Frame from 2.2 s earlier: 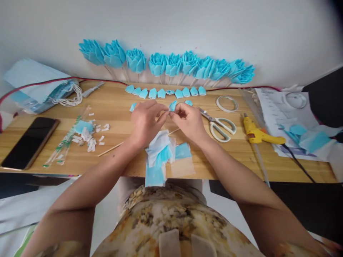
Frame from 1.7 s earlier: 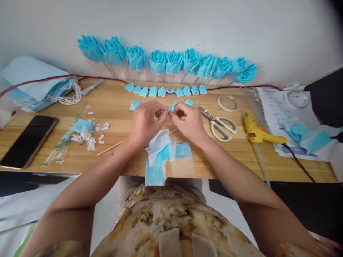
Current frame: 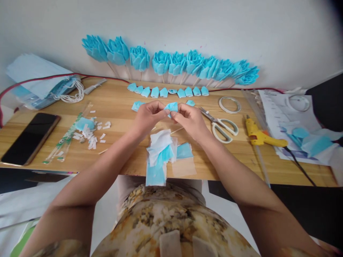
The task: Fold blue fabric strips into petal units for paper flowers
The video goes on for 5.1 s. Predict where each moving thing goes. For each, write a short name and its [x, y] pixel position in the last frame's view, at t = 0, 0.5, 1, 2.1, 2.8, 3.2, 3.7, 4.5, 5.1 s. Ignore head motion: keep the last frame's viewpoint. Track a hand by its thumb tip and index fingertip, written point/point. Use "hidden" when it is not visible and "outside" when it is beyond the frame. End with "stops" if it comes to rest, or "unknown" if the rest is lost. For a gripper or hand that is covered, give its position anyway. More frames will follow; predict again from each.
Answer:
right hand: [172, 114]/[179, 119] [174, 114]/[181, 119] [174, 110]/[173, 114] [173, 113]/[171, 116] stops

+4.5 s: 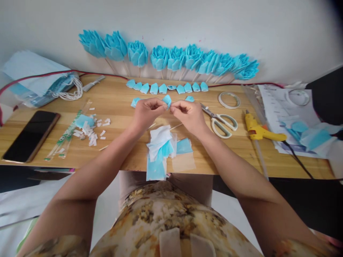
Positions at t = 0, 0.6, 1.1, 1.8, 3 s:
folded blue fabric petal: [167, 101] [167, 100] [167, 100] [104, 39] [150, 97]
left hand: [166, 107]/[165, 111] [166, 106]/[165, 110] [167, 106]/[165, 109] [101, 55]/[97, 63] [144, 99]/[143, 104]
right hand: [172, 109]/[170, 113] [172, 109]/[168, 111] [172, 108]/[167, 109] [159, 100]/[157, 103] [150, 82]/[150, 91]

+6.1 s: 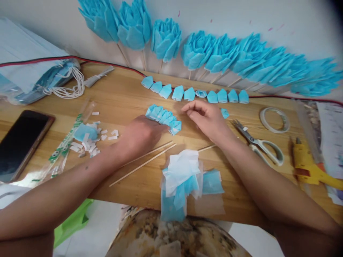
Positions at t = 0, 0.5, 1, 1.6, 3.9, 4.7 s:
folded blue fabric petal: [225, 113] [225, 113] [225, 113] [225, 113] [182, 130] [179, 129]
right hand: [188, 114]/[180, 115] [180, 121]/[171, 127] [254, 97]/[239, 91] [234, 105]/[225, 103] [187, 125]/[185, 126] [184, 124]/[182, 126]

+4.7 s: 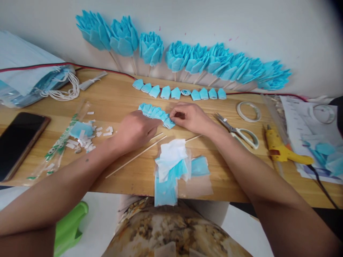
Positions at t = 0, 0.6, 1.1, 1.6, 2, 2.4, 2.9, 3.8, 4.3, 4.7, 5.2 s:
folded blue fabric petal: [164, 118] [164, 118] [164, 118] [164, 118] [164, 118] [164, 118] [164, 118] [164, 112] stops
folded blue fabric petal: [169, 123] [170, 123] [170, 123] [170, 123] [170, 123] [170, 123] [170, 123] [167, 116] [166, 117] [167, 114] [168, 112]
right hand: [173, 118]/[172, 121] [182, 114]/[171, 117] [178, 114]/[169, 120] [175, 115]/[166, 122] [184, 110]/[172, 115] [179, 112]/[169, 118] [174, 116]/[173, 119] [174, 113]/[172, 114] [173, 113]/[170, 115] [174, 107]/[169, 107] [172, 117]/[170, 119]

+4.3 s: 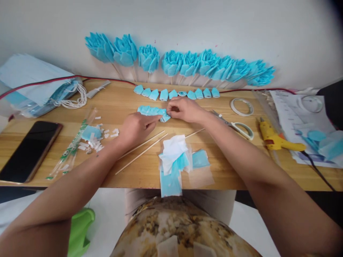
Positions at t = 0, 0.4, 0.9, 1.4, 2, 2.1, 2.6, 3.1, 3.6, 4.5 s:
wooden skewer: [142, 144] [142, 144] [142, 144] [142, 144] [146, 141] [146, 141] [142, 141] [143, 136] stops
wooden skewer: [142, 153] [142, 153] [142, 153] [142, 153] [145, 144] [145, 141] [142, 142] [144, 138] stops
left hand: [153, 120]/[159, 117] [154, 116]/[154, 118] [136, 102]/[135, 109] [144, 124]/[145, 121] [137, 145]/[141, 135] [135, 145]/[139, 135] [129, 146]/[134, 137] stops
right hand: [172, 113]/[170, 115] [173, 107]/[168, 108] [172, 116]/[170, 119] [190, 98]/[183, 88] [190, 98]/[180, 91] [191, 98]/[181, 90] [181, 99]/[177, 83] [183, 101]/[176, 84] [197, 99]/[191, 85] [181, 103]/[177, 88]

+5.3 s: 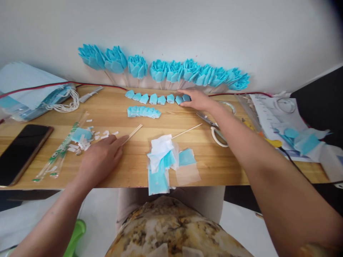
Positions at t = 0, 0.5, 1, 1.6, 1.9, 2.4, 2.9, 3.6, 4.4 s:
white fabric square: [161, 146] [161, 146] [161, 146] [161, 146] [161, 146] [161, 146] [161, 146] [162, 145] [168, 146]
left hand: [119, 145]/[125, 137] [119, 145]/[125, 137] [120, 145]/[125, 138] [135, 100]/[136, 97] [138, 102]/[139, 98] [141, 99]/[140, 97] [132, 102]/[124, 111] [159, 167]/[160, 168] [165, 177]/[169, 176]
right hand: [181, 105]/[175, 91] [187, 94]/[182, 89] [192, 111]/[184, 109] [184, 127]/[175, 125] [183, 127]/[174, 125] [184, 126]/[175, 125] [191, 118]/[184, 114] [172, 130]/[170, 133] [175, 132]/[171, 136]

